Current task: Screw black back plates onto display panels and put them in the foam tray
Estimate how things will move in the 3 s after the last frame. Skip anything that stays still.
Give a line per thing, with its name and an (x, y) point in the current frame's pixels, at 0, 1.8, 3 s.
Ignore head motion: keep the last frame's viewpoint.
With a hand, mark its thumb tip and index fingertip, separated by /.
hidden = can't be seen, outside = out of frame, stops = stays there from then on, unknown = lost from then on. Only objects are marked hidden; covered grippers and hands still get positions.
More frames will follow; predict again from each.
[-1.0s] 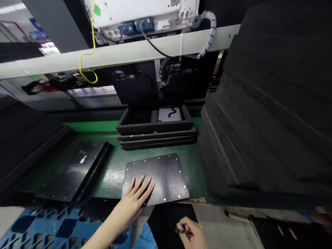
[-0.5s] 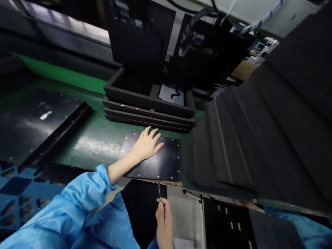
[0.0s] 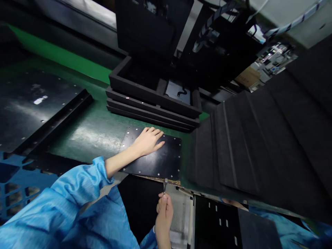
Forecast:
black hinged plate fixture: (153, 154) (151, 153) (148, 148)
small metal hand tool: (165, 187) hidden (152, 169)
left hand: (164, 143)/(163, 134) (145, 169)/(157, 162) (168, 121)/(167, 118)

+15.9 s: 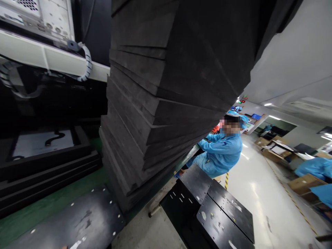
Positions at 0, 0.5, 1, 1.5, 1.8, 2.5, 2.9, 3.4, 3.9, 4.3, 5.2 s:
black hinged plate fixture with white label: hidden outside (55, 243) (53, 244) (53, 244) (53, 244) (53, 244) (53, 244) (53, 244) (53, 244) outside
small metal hand tool: hidden outside (115, 244) (118, 241) (116, 238) (112, 246) (119, 239) (117, 242) (115, 240) (118, 236) hidden

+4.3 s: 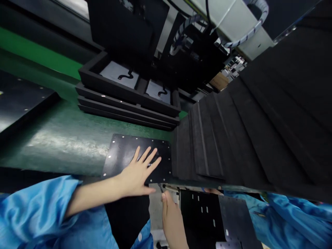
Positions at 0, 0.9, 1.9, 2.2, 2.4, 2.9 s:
black hinged plate fixture with white label: (138, 159) (133, 158) (139, 143) (143, 141) (136, 144) (143, 146)
small metal hand tool: (162, 190) hidden hidden hidden hidden (158, 200)
glossy black display panel: hidden (129, 165) (140, 165) (144, 162) (134, 164) (116, 191)
left hand: (155, 183)/(160, 155) (160, 139)/(159, 140) (164, 128)/(163, 127) (167, 128)/(167, 129) stops

